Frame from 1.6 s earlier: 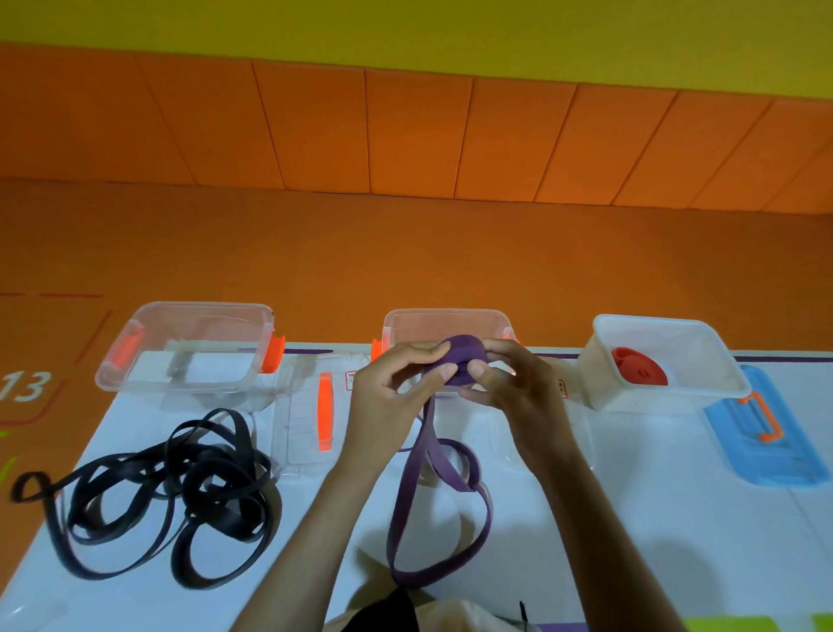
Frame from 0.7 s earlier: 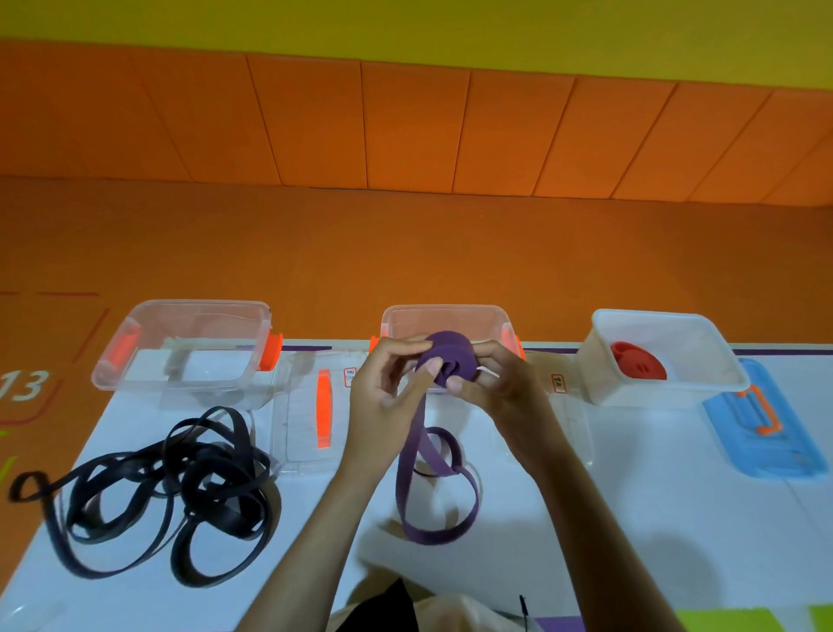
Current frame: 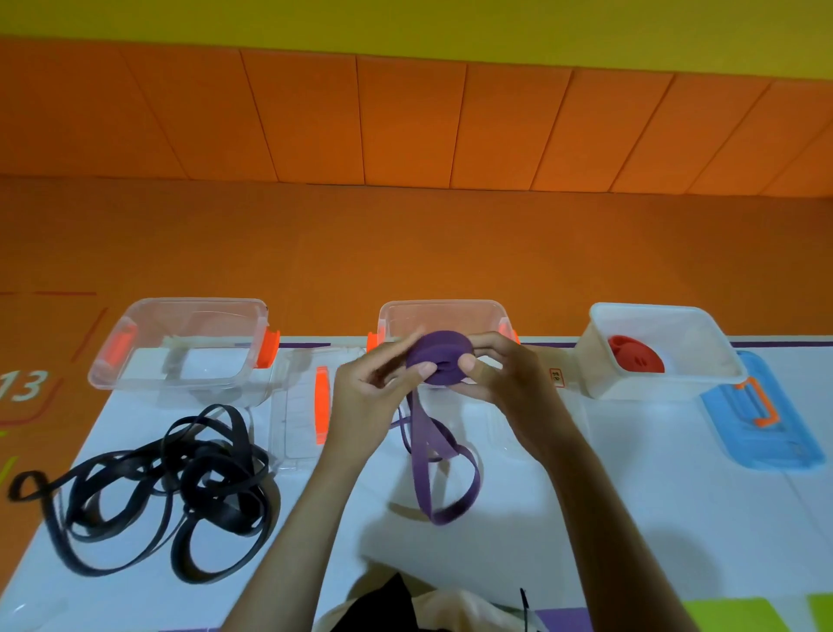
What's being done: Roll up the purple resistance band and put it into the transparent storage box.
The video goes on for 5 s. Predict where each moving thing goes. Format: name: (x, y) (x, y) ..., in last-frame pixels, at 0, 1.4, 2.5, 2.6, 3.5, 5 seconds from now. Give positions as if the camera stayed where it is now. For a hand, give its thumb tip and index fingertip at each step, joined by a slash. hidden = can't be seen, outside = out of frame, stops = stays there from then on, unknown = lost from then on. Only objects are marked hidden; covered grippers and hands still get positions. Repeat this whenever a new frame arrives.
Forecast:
purple resistance band: (441, 358) (455, 343) (452, 354) (444, 356) (460, 357) (462, 348)
left hand: (430, 363)/(419, 320) (437, 350)/(435, 318) (431, 362)/(428, 318) (429, 357)/(414, 312) (442, 368)/(438, 328) (434, 357)/(429, 314)
right hand: (459, 357)/(452, 349) (472, 352)/(471, 329) (472, 350)/(472, 340) (468, 358)/(466, 350) (484, 345)/(478, 331) (488, 337)/(480, 322)

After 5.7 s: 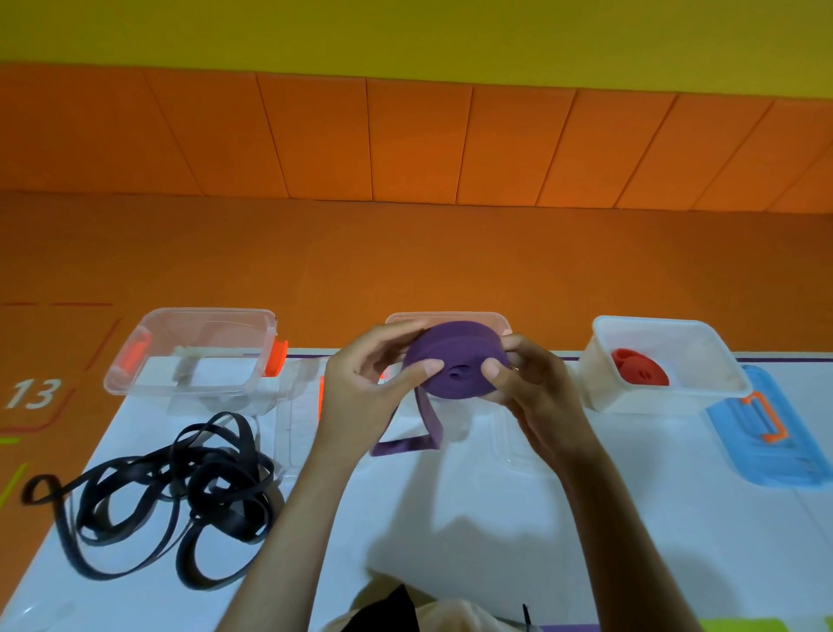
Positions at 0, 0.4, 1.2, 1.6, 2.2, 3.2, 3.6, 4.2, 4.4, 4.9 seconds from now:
purple resistance band: (456, 361) (469, 364) (463, 373) (462, 377) (458, 392) (446, 375) (450, 374) (465, 396) (465, 398) (460, 402)
left hand: (437, 361)/(426, 320) (444, 376)/(438, 338) (438, 367)/(431, 327) (443, 376)/(431, 340) (446, 383)/(430, 341) (426, 375)/(411, 332) (419, 374)/(407, 338) (436, 386)/(427, 365) stops
right hand: (483, 360)/(480, 352) (497, 351)/(490, 340) (478, 357)/(497, 338) (478, 355)/(481, 323) (467, 368)/(486, 355) (462, 364)/(479, 324) (467, 352)/(472, 320) (464, 366)/(485, 341) (463, 366)/(467, 331) (462, 361)/(467, 338)

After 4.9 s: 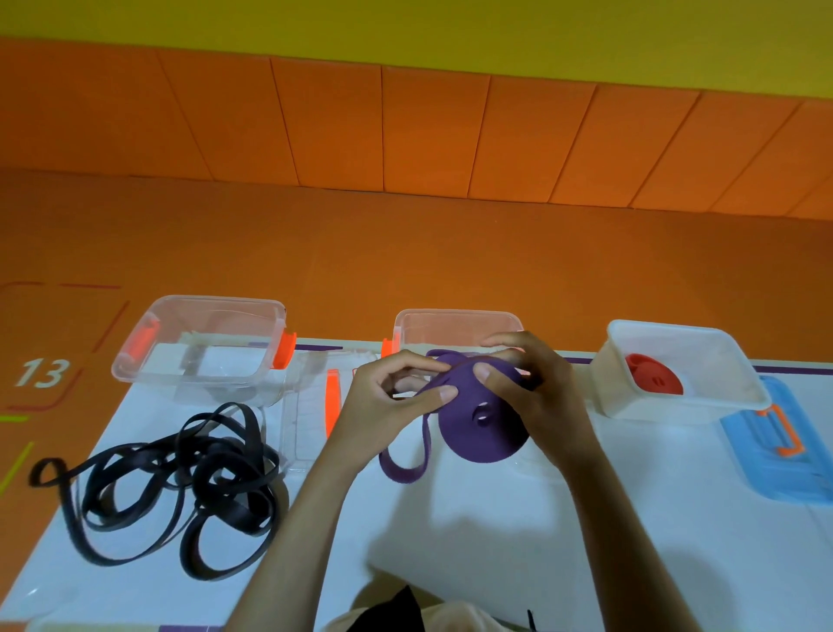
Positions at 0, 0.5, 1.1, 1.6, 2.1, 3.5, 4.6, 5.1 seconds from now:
purple resistance band: (478, 409) (487, 414) (477, 396) (479, 398) (479, 372) (477, 340) (453, 370) (454, 370)
left hand: (452, 391)/(446, 368) (456, 394)/(450, 373) (445, 381)/(439, 356) (448, 377)/(429, 358) (446, 359)/(431, 346) (454, 334)/(445, 323) (437, 351)/(431, 351) (435, 358)/(432, 354)
right hand: (481, 366)/(487, 343) (486, 371)/(501, 362) (483, 367)/(490, 343) (490, 369)/(503, 357) (490, 349)/(508, 339) (486, 324)/(500, 319) (468, 374)/(475, 366) (470, 368)/(473, 367)

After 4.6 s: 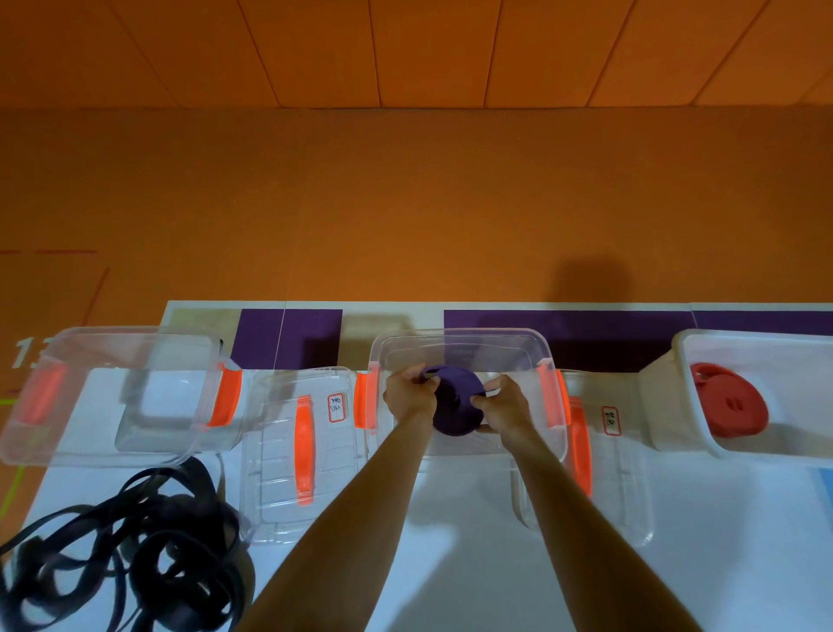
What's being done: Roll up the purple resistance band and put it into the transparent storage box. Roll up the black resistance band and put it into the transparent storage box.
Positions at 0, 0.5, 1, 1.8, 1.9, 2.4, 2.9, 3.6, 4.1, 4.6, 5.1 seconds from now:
black resistance band: (133, 550) (133, 550) (133, 550) (133, 550) (133, 550) (130, 553) (155, 542) (12, 582) (86, 587) (102, 580) (84, 586)
left hand: (433, 374)/(426, 370) (431, 384)/(428, 376) (410, 492)/(408, 461) outside outside/(112, 629) outside outside outside outside/(30, 540) (18, 605)/(33, 549) outside
right hand: (474, 403)/(484, 390) (476, 399)/(481, 393) (507, 496)/(499, 466) outside/(260, 616) outside/(227, 612) outside/(153, 585) outside/(169, 580) outside outside outside (26, 523)/outside

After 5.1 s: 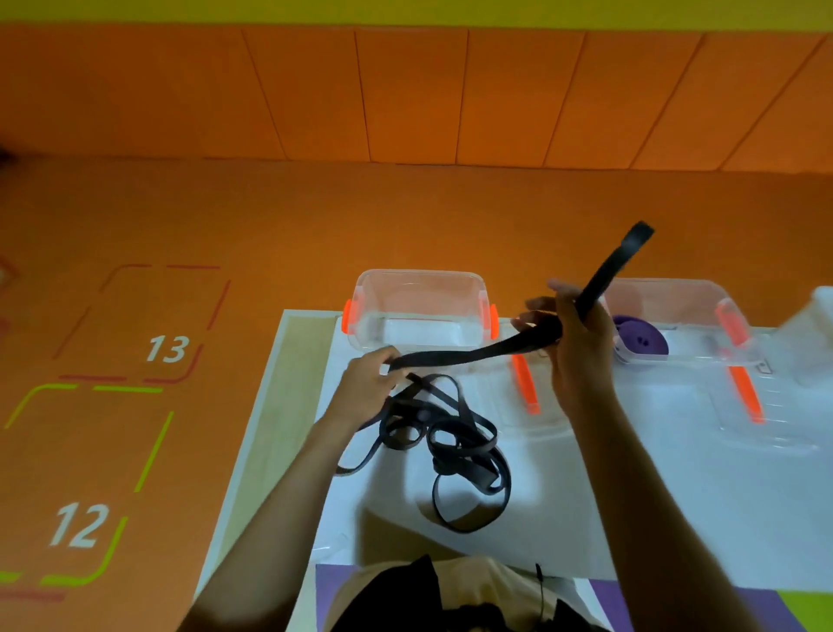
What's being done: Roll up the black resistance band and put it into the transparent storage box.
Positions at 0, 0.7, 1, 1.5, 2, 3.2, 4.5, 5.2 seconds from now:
black resistance band: (449, 420) (452, 397) (457, 386) (476, 362) (494, 357) (459, 401) (481, 413) (450, 427)
left hand: (406, 368)/(406, 373) (448, 299)/(450, 295) (451, 349)/(435, 277) (483, 386)/(484, 388) (428, 327)/(429, 332) (460, 330)/(454, 331) (429, 390)/(433, 372) (357, 432)/(343, 396)
right hand: (559, 298)/(545, 291) (438, 360)/(437, 357) (479, 333)/(463, 342) (496, 270)/(476, 273) (546, 266)/(532, 260) (461, 369)/(462, 377) (540, 375)/(520, 376) (520, 392)/(513, 402)

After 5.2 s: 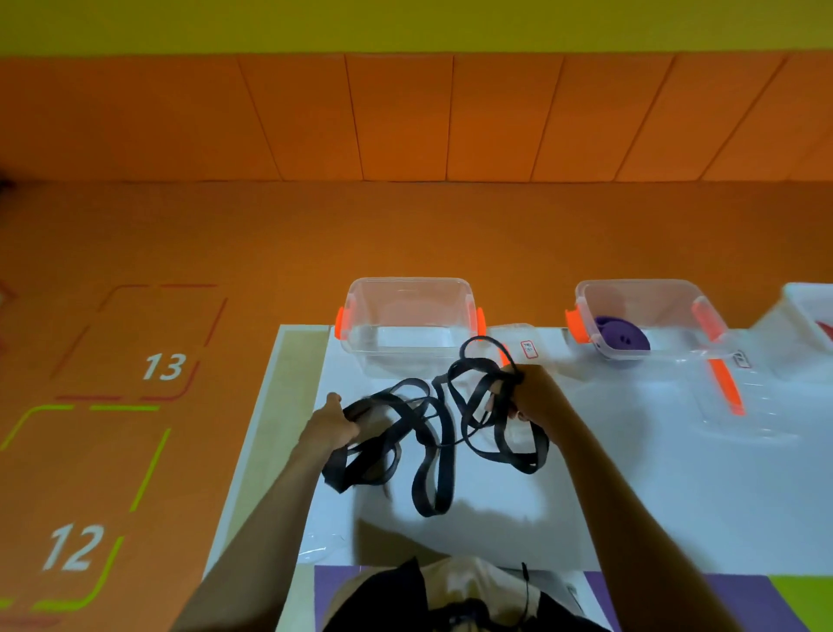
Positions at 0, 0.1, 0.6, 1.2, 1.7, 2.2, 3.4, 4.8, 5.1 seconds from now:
black resistance band: (440, 424) (442, 424) (454, 426) (449, 408) (431, 406) (425, 404) (449, 380) (402, 431) (405, 427)
left hand: (351, 432)/(337, 398) (355, 435)/(344, 392) (408, 420)/(436, 401) (393, 364)/(400, 358) (352, 367)/(355, 356) (367, 354)/(376, 373) (395, 429)/(396, 430) (417, 370)/(406, 358) (429, 354)/(415, 346)
right hand: (505, 387)/(499, 397) (500, 390)/(494, 400) (508, 394)/(503, 405) (516, 405)/(511, 415) (531, 406)/(509, 406) (501, 392)/(477, 385) (488, 325)/(475, 326) (438, 405)/(428, 386) (426, 393)/(428, 378)

